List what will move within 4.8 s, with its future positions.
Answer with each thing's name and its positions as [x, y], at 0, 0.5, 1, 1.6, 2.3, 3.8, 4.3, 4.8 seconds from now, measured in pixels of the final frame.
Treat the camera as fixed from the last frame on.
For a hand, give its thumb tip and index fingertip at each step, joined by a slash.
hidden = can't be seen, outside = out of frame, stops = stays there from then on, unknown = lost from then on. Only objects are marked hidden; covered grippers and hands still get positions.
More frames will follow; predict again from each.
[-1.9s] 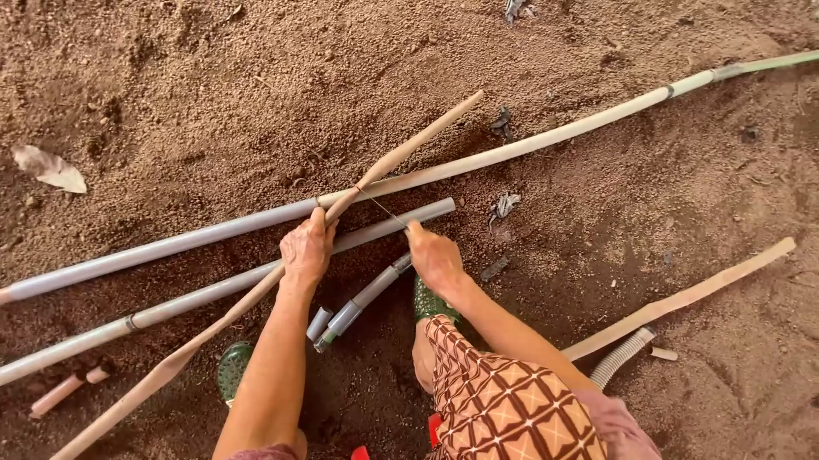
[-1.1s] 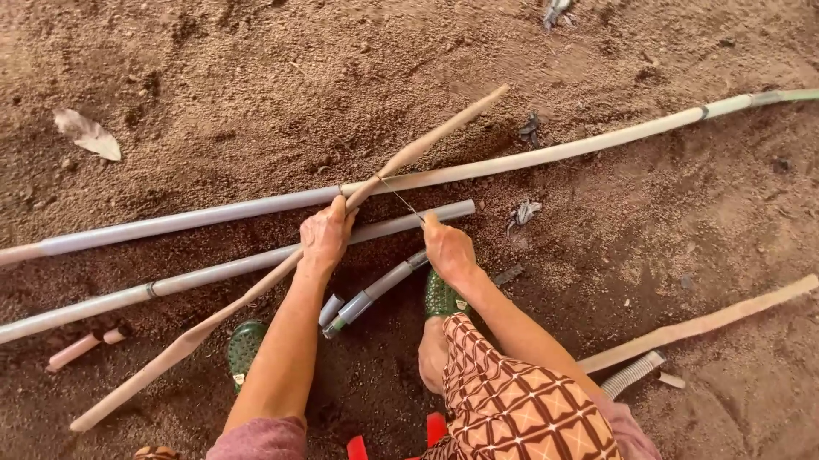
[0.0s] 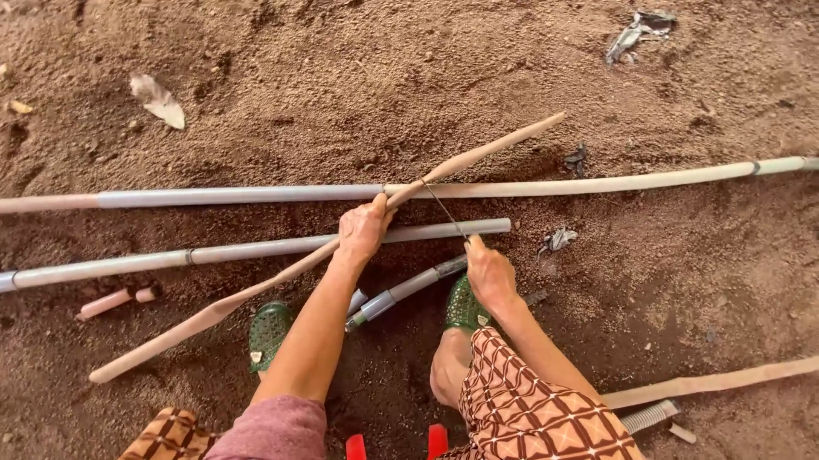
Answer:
left hand: [393, 212]/[381, 214] [393, 211]/[377, 214] [395, 210]/[379, 213] [395, 205]/[382, 210] [396, 207]/[383, 211] [421, 197]/[409, 215] [419, 193]/[409, 215] [417, 191]/[404, 218]
right hand: [467, 247]/[470, 254] [463, 247]/[463, 252] [459, 245]/[462, 242] [471, 256]/[471, 259] [453, 228]/[454, 234] stops

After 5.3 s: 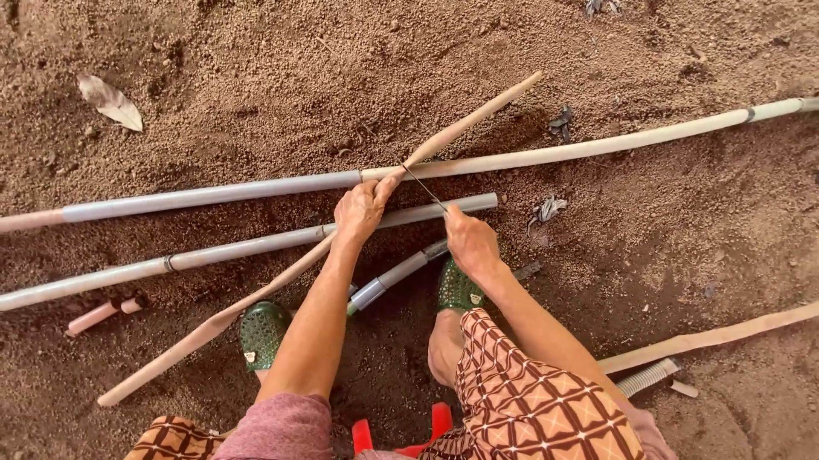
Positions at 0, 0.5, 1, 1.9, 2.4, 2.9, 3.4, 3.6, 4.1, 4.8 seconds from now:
right hand: [446, 217]/[449, 224] [460, 226]/[463, 231] [459, 219]/[464, 225] [462, 220]/[468, 226] [464, 222]/[468, 223] [460, 221]/[466, 225] [461, 219]/[467, 226] [454, 214]/[459, 222] [458, 218]/[465, 227] [460, 221]/[465, 231]

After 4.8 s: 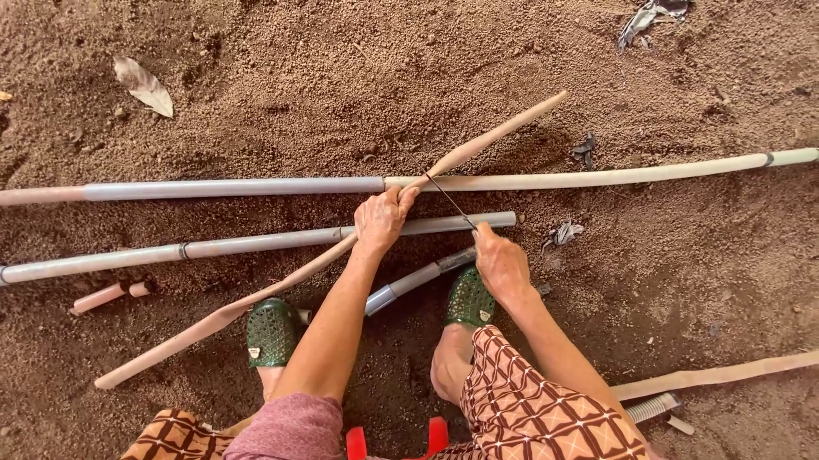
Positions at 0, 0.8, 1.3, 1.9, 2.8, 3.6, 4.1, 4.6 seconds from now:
right hand: [476, 234]/[480, 245] [460, 217]/[461, 223] [462, 222]/[463, 229] [467, 227]/[465, 234] [453, 213]/[457, 219] [479, 242]/[478, 251] [472, 241]/[473, 242] [471, 237]/[468, 247]

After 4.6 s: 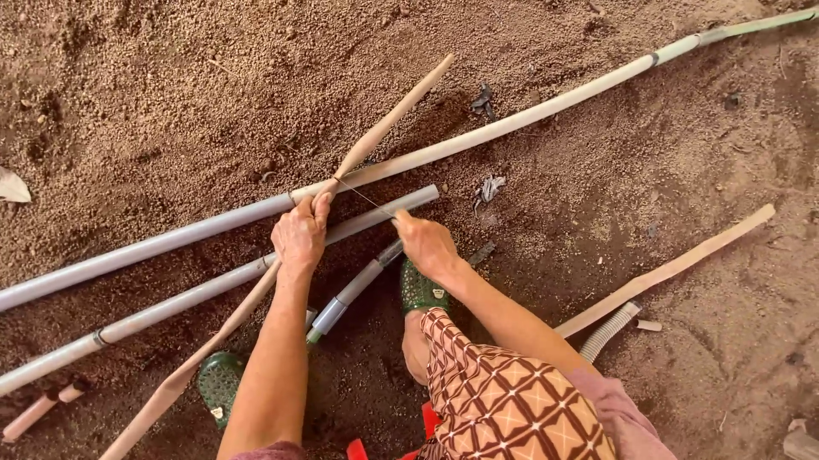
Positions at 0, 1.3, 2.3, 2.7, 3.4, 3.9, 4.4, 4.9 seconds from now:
tan flattened hose piece: [266, 281] [267, 280] [268, 278] [268, 277] [269, 276] [270, 278] [272, 281] [299, 207]
thin hacksaw blade: [369, 201] [368, 197] [365, 193] [374, 199] [367, 194] [367, 193] [365, 196] [400, 175]
left hand: [328, 196]/[317, 215] [331, 193]/[321, 213] [331, 191]/[322, 216] [329, 192]/[321, 215] [329, 192]/[320, 215] [329, 191]/[321, 213] [330, 194]/[322, 211] [353, 161]/[334, 176]
right hand: [399, 224]/[400, 235] [387, 214]/[386, 220] [384, 214]/[387, 219] [406, 225]/[408, 231] [388, 215]/[390, 218] [381, 209]/[385, 212] [385, 214]/[390, 225] [421, 206]/[416, 214]

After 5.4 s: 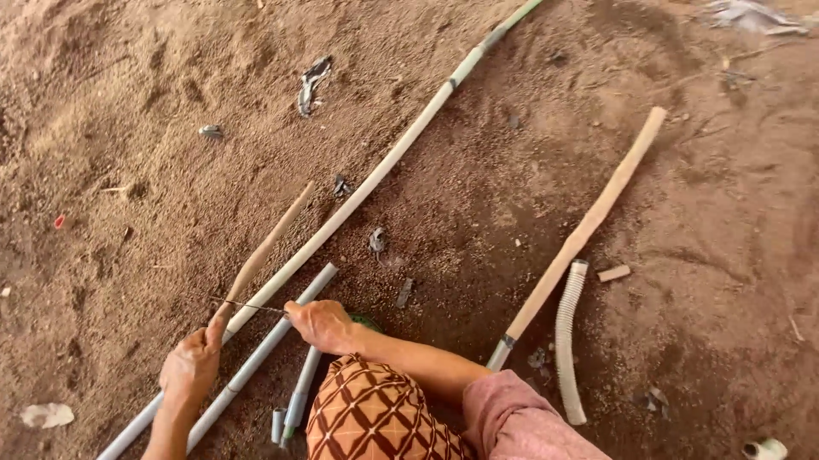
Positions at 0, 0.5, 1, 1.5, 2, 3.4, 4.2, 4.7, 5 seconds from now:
tan flattened hose piece: [201, 358] [156, 440] outside outside [180, 403] [187, 401] outside outside outside
thin hacksaw blade: [258, 307] [210, 408] [214, 408] [235, 366] [237, 358] [236, 362] [238, 354] [248, 352] [240, 354]
left hand: [220, 320]/[214, 358] [148, 443]/outside [166, 447]/outside [186, 392]/[206, 420] [174, 392]/[201, 414] [183, 391]/[207, 413] [191, 378]/[210, 403] [195, 377]/[216, 396] [193, 378]/[208, 398]
right hand: [294, 315]/[301, 323] [221, 401]/[242, 408] [233, 405]/[237, 406] [265, 365]/[271, 370] [277, 354]/[289, 355] [261, 360]/[267, 360] [262, 354]/[272, 357] [283, 347]/[287, 347] [276, 355]/[279, 358]

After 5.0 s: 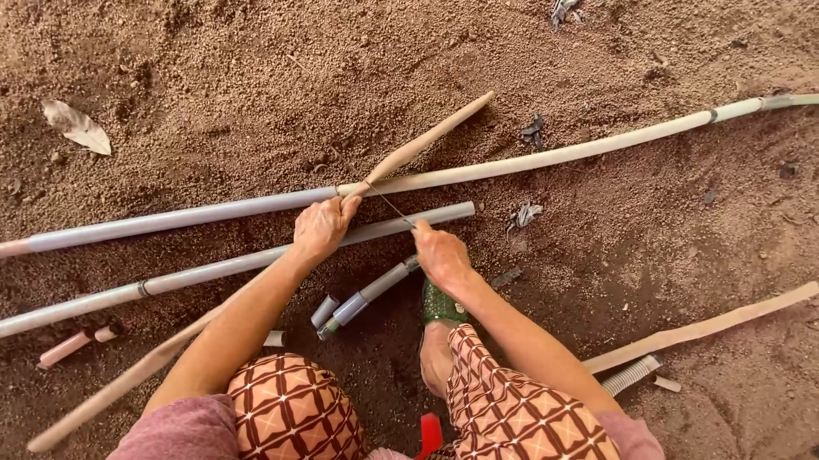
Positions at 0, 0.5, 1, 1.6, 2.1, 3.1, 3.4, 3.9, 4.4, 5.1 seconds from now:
right hand: [420, 240]/[420, 244] [411, 240]/[417, 249] [418, 242]/[424, 250] [417, 245]/[420, 249] [401, 234]/[410, 242] [410, 237]/[413, 236] [432, 262]/[434, 258] [436, 261]/[436, 263] [435, 261]/[435, 268] [435, 249]/[435, 257]

